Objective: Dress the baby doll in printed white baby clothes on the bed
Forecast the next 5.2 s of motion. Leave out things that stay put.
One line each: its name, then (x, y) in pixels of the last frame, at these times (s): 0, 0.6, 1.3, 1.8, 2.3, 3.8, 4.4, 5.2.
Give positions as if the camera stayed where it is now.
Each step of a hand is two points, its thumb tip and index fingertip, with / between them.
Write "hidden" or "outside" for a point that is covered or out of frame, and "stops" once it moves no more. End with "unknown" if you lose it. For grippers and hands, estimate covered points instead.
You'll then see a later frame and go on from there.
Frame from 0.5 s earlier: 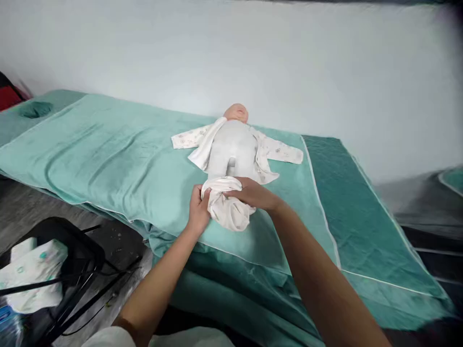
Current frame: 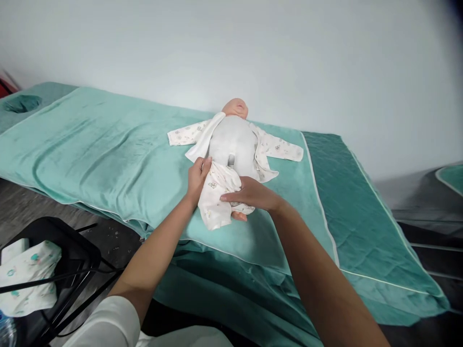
printed white baby pants: (219, 195) (220, 196) (221, 194) (223, 191) (222, 190) (228, 189) stops
left hand: (211, 158)/(206, 172) (204, 201)/(202, 211) (208, 188)/(205, 195) (207, 179)/(205, 183) (205, 178)/(204, 182) (200, 160)/(200, 155) (205, 132)/(203, 135) (190, 138)/(183, 137)
right hand: (222, 197)/(224, 196) (221, 190)/(226, 192) (222, 192)/(224, 192) (225, 197)/(228, 195) (225, 185)/(225, 185) (249, 168)/(248, 175) (257, 142)/(255, 142) (285, 144)/(284, 147)

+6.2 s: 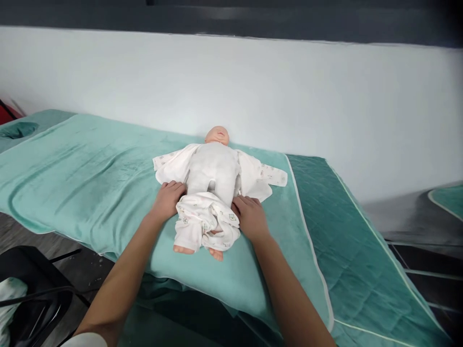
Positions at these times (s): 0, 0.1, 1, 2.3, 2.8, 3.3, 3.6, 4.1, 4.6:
printed white baby pants: (207, 220) (207, 221) (201, 226) (201, 229) (202, 225) (205, 210) (206, 204) stops
left hand: (187, 199)/(185, 197) (186, 199)/(184, 199) (185, 214)/(184, 211) (186, 212)/(188, 209) (184, 204)/(179, 205) (183, 180)/(180, 184) (185, 172)/(182, 175) (190, 167)/(189, 169) (193, 166)/(188, 169)
right hand: (232, 204)/(232, 209) (231, 203)/(232, 209) (224, 236)/(225, 228) (227, 219)/(232, 221) (231, 207)/(236, 211) (232, 189)/(237, 193) (233, 171)/(239, 174) (231, 179)/(232, 183) (229, 179)/(232, 182)

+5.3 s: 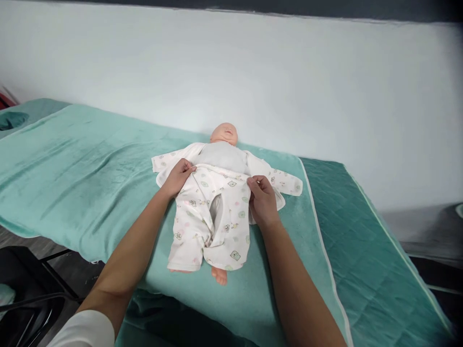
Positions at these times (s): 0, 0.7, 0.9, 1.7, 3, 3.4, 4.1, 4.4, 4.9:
left hand: (196, 168)/(191, 171) (202, 174)/(203, 178) unknown
right hand: (249, 179)/(252, 185) (240, 191)/(241, 182) (239, 191)/(241, 182) (238, 186)/(243, 182) (232, 185)/(237, 180) (230, 179)/(238, 183) (234, 154)/(238, 161) (237, 158)/(238, 156) (233, 160)/(236, 162)

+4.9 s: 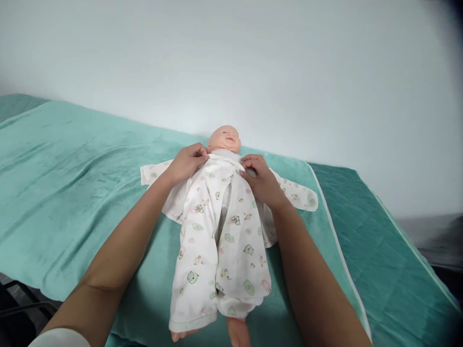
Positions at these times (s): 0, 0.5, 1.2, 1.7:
left hand: (209, 158)/(205, 161) (209, 148)/(207, 151) (210, 146)/(207, 149) (209, 151)/(208, 153)
right hand: (238, 171)/(241, 172) (239, 163)/(243, 168) (244, 163)/(237, 168) (247, 155)/(248, 166)

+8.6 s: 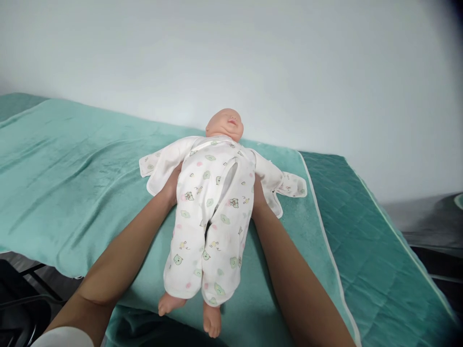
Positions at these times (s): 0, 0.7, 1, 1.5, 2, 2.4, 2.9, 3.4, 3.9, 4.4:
printed white baby pants: (211, 214) (211, 210) (211, 211) (212, 214) (211, 215) (211, 216) (212, 210) (211, 215) (210, 227) (210, 235)
left hand: (195, 166)/(195, 166) (184, 159)/(190, 157) (191, 151)/(195, 148) (207, 146)/(206, 148) (206, 144)/(206, 149) (205, 147)/(200, 150) (194, 153)/(199, 148) (168, 264)/(176, 257) (170, 277)/(175, 274) (153, 307)/(158, 299)
right hand: (236, 173)/(236, 176) (250, 168)/(242, 170) (248, 166)/(247, 166) (237, 152)/(237, 153) (235, 152)/(239, 160) (235, 147)/(236, 152) (242, 157)/(236, 150) (207, 298)/(200, 280) (194, 305)/(189, 313) (224, 313)/(209, 309)

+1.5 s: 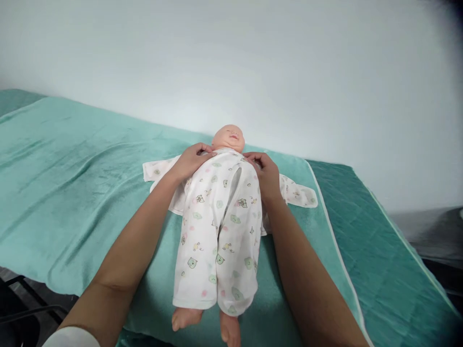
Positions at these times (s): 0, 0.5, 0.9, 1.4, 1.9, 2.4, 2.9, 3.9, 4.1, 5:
printed white baby pants: (219, 227) (218, 228) (218, 228) (218, 221) (222, 233) (224, 248) (224, 260) (230, 247) (232, 250) (229, 259)
left hand: (215, 153)/(213, 155) (214, 151)/(213, 156) (213, 154)/(208, 157) (200, 160)/(206, 154) (172, 286)/(182, 279) (175, 303)/(180, 298) (157, 342)/(163, 333) (234, 314)/(244, 305) (255, 339)/(265, 331) outside
right hand: (247, 161)/(247, 162) (245, 160)/(248, 169) (244, 155)/(244, 160) (252, 166)/(245, 159) (219, 332)/(212, 312) (206, 342)/outside outside (257, 323)/(257, 321) (261, 317)/(256, 309) outside

